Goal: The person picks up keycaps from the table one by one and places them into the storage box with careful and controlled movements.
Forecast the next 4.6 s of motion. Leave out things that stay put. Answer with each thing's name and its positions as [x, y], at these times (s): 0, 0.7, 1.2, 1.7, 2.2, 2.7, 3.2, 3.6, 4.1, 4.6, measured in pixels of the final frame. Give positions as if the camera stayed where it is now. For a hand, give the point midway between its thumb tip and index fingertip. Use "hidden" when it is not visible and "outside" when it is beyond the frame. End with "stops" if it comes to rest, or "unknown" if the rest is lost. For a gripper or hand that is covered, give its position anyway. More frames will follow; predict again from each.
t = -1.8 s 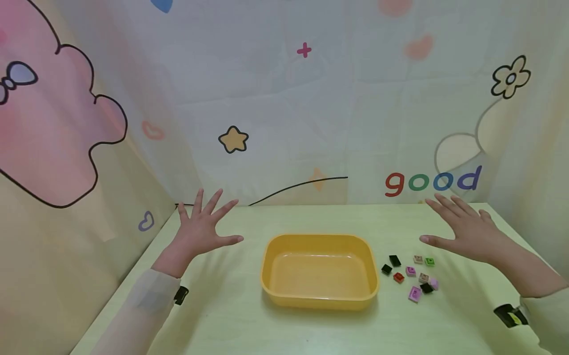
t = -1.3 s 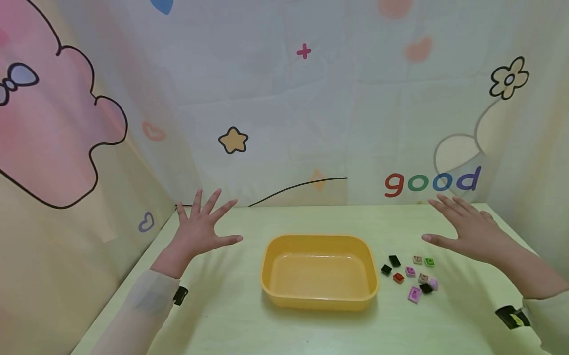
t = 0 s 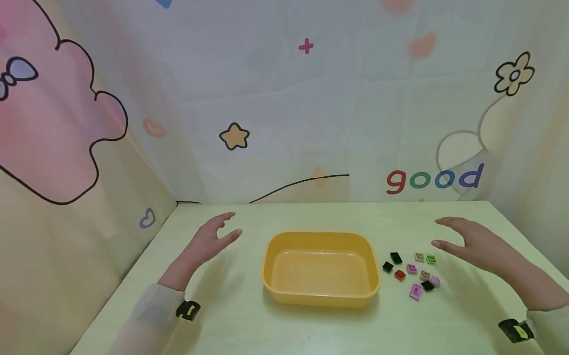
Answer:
left hand: [244, 220] [260, 236] [266, 243] [269, 248] stops
right hand: [427, 229] [428, 242] [429, 247] [427, 251] [427, 252] [425, 254] [425, 255] [425, 254] [428, 251] [431, 245]

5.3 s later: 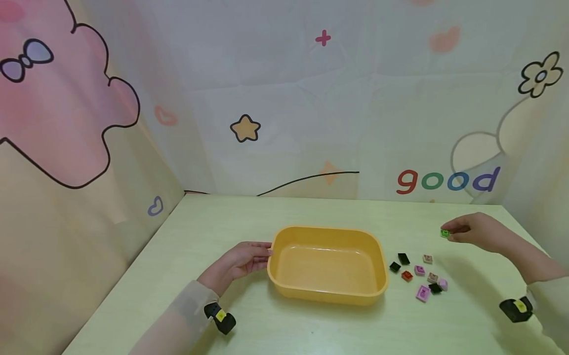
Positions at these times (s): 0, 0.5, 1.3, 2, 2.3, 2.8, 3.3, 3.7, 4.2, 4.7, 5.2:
green keycap: [445, 233] [437, 215] [402, 200] [374, 193] [359, 197] [330, 208] [312, 222] [304, 232] [298, 243] [294, 256] [291, 263]
right hand: [439, 231] [431, 215] [397, 200] [371, 195] [357, 198] [330, 208] [313, 220] [306, 229] [301, 240] [296, 251] [293, 258]

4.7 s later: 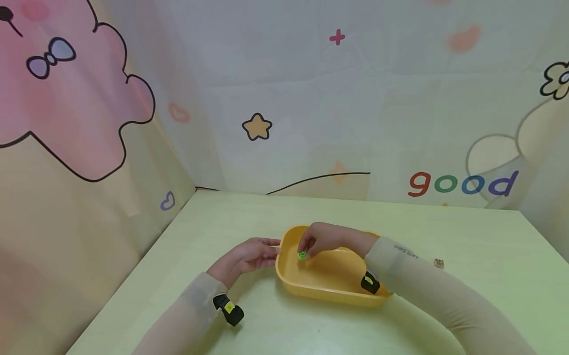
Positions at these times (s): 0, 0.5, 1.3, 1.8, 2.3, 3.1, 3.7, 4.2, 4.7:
green keycap: [302, 255] [299, 262] [293, 265] stops
right hand: [305, 250] [301, 257] [297, 259] [296, 260] [300, 255] [320, 239] [359, 241] [389, 247] [424, 249]

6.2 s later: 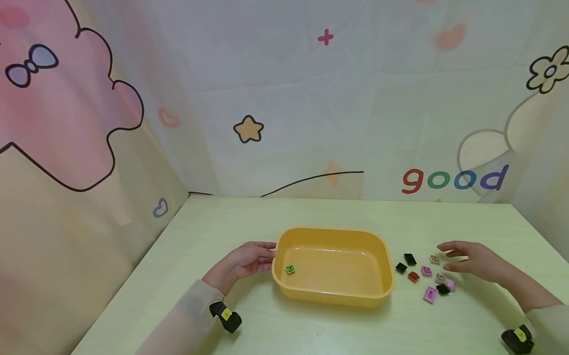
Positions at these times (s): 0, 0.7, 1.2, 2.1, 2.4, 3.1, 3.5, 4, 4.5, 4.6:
beige keycap: [435, 259] [435, 259] [435, 258] [435, 259] [435, 258] [442, 252] [448, 244] [454, 232] [455, 225] [455, 224]
right hand: [433, 251] [431, 254] [430, 254] [430, 254] [430, 253] [436, 247] [442, 241] [446, 232] [448, 224] [448, 223]

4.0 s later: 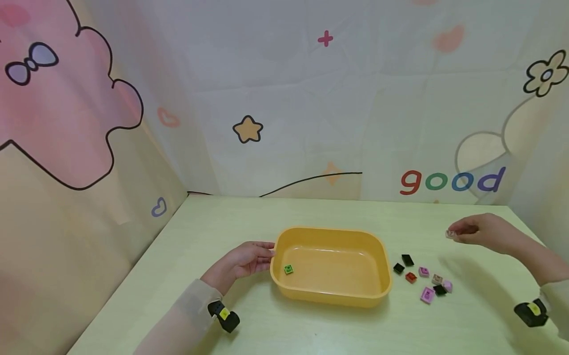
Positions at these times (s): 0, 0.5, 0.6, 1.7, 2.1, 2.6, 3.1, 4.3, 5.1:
beige keycap: [451, 234] [453, 226] [453, 225] [409, 205] [388, 199] [366, 199] [347, 200] [313, 228] [307, 244]
right hand: [443, 233] [445, 225] [445, 224] [403, 207] [384, 202] [363, 201] [346, 203] [314, 227] [309, 241]

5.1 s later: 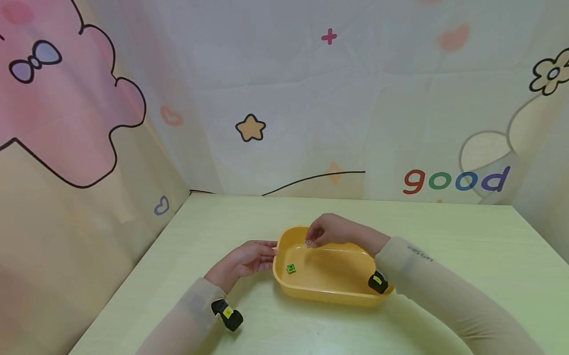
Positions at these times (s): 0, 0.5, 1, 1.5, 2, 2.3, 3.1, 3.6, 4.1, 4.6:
beige keycap: [309, 243] [309, 249] [307, 256] [307, 260] stops
right hand: [311, 240] [310, 245] [309, 250] [309, 253] [310, 255] [310, 255] [312, 249] [320, 234] [345, 225] [374, 224]

